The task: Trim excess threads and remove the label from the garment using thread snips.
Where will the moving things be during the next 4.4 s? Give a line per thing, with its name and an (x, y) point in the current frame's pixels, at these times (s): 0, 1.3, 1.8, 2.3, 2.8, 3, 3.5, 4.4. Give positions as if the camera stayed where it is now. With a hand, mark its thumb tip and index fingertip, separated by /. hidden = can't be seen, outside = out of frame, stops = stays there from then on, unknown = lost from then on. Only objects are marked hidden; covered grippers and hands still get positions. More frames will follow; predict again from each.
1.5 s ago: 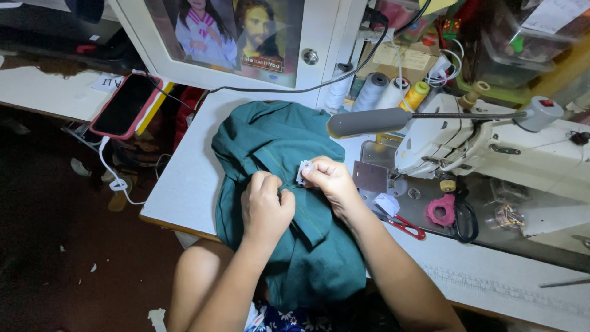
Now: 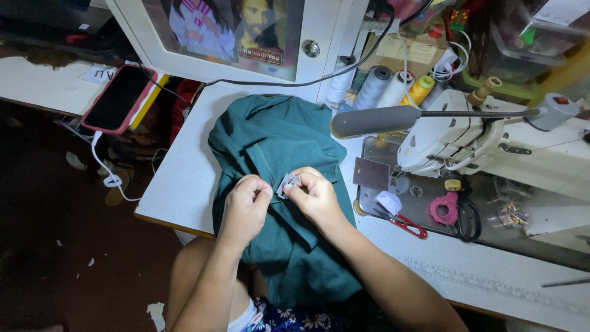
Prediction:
left hand: (266, 192)/(269, 197) (261, 192)/(267, 199) (257, 191)/(263, 200) (258, 192)/(263, 199) (270, 188)/(262, 183) (267, 187)/(264, 187) (257, 189)/(260, 191) (256, 190)/(258, 193)
right hand: (286, 186)/(293, 194) (280, 187)/(287, 196) (279, 187)/(287, 196) (278, 187)/(285, 196) (288, 183)/(292, 193) (291, 180)/(293, 192) (280, 184)/(284, 193) (276, 185)/(280, 194)

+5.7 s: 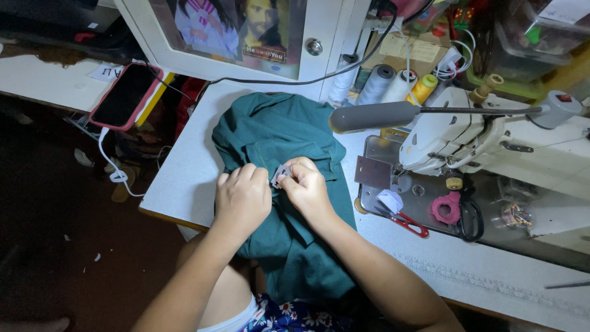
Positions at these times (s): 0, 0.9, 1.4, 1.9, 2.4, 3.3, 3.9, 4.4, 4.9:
left hand: (261, 181)/(261, 190) (263, 174)/(265, 181) (263, 178)/(265, 186) (266, 179)/(266, 183) (265, 180)/(265, 183) (260, 176)/(261, 175) (264, 172)/(265, 181) stops

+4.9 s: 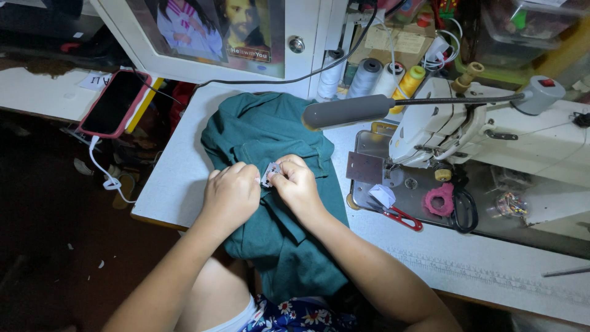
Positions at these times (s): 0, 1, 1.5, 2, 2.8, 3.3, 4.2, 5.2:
double-edge razor blade: (270, 174) (272, 174) (269, 176) (282, 169) (271, 173) (268, 174) stops

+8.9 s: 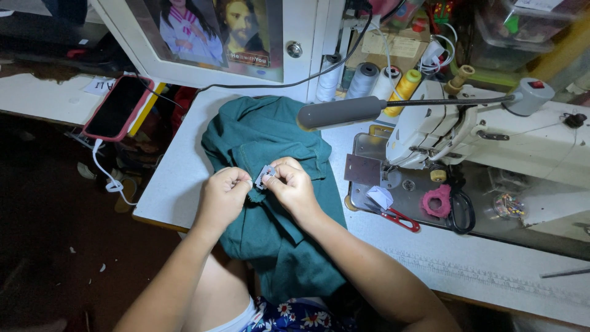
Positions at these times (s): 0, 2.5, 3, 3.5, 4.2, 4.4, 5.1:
double-edge razor blade: (265, 176) (358, 232) stops
left hand: (244, 182)/(249, 186) (232, 259)/(225, 232) (264, 188)/(261, 188) (245, 194)/(245, 195) (234, 198)/(236, 171) (251, 178)/(252, 146) (271, 162)/(273, 141)
right hand: (265, 177)/(271, 187) (355, 308)/(353, 278) outside outside (304, 170)/(297, 157) (318, 163)/(317, 159) (323, 173)/(312, 166)

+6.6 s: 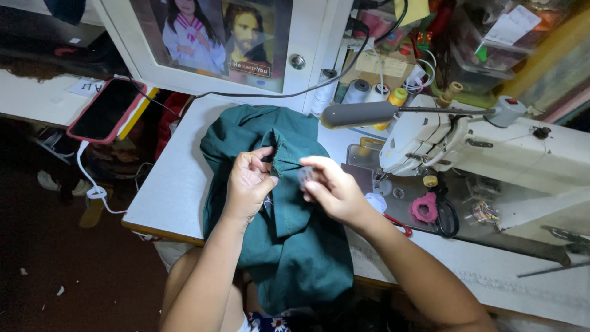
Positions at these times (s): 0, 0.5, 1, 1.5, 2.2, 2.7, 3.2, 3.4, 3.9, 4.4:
dark green shirt: (277, 203) (278, 202) (278, 204) (288, 210) (278, 209) (286, 202) stops
double-edge razor blade: (307, 178) (305, 156) (301, 164) (338, 170) (311, 207) (329, 164) (324, 177) (325, 176) (326, 180) (311, 179)
left hand: (279, 179)/(264, 167) (286, 185)/(275, 179) (309, 237)/(309, 211) (253, 252)/(252, 210) (279, 221)/(289, 210) (281, 190)/(291, 166) (286, 185)/(288, 181) (302, 184)/(291, 187) (292, 180)/(290, 183) (284, 179)/(284, 181)
right hand: (311, 182)/(304, 166) (303, 158)/(299, 157) (300, 169)/(301, 166) (329, 184)/(346, 191) (312, 209)/(312, 213) (329, 165)/(326, 167) (321, 180)/(316, 182) (321, 178)/(315, 179) (322, 181)/(316, 181) (309, 183)/(308, 189)

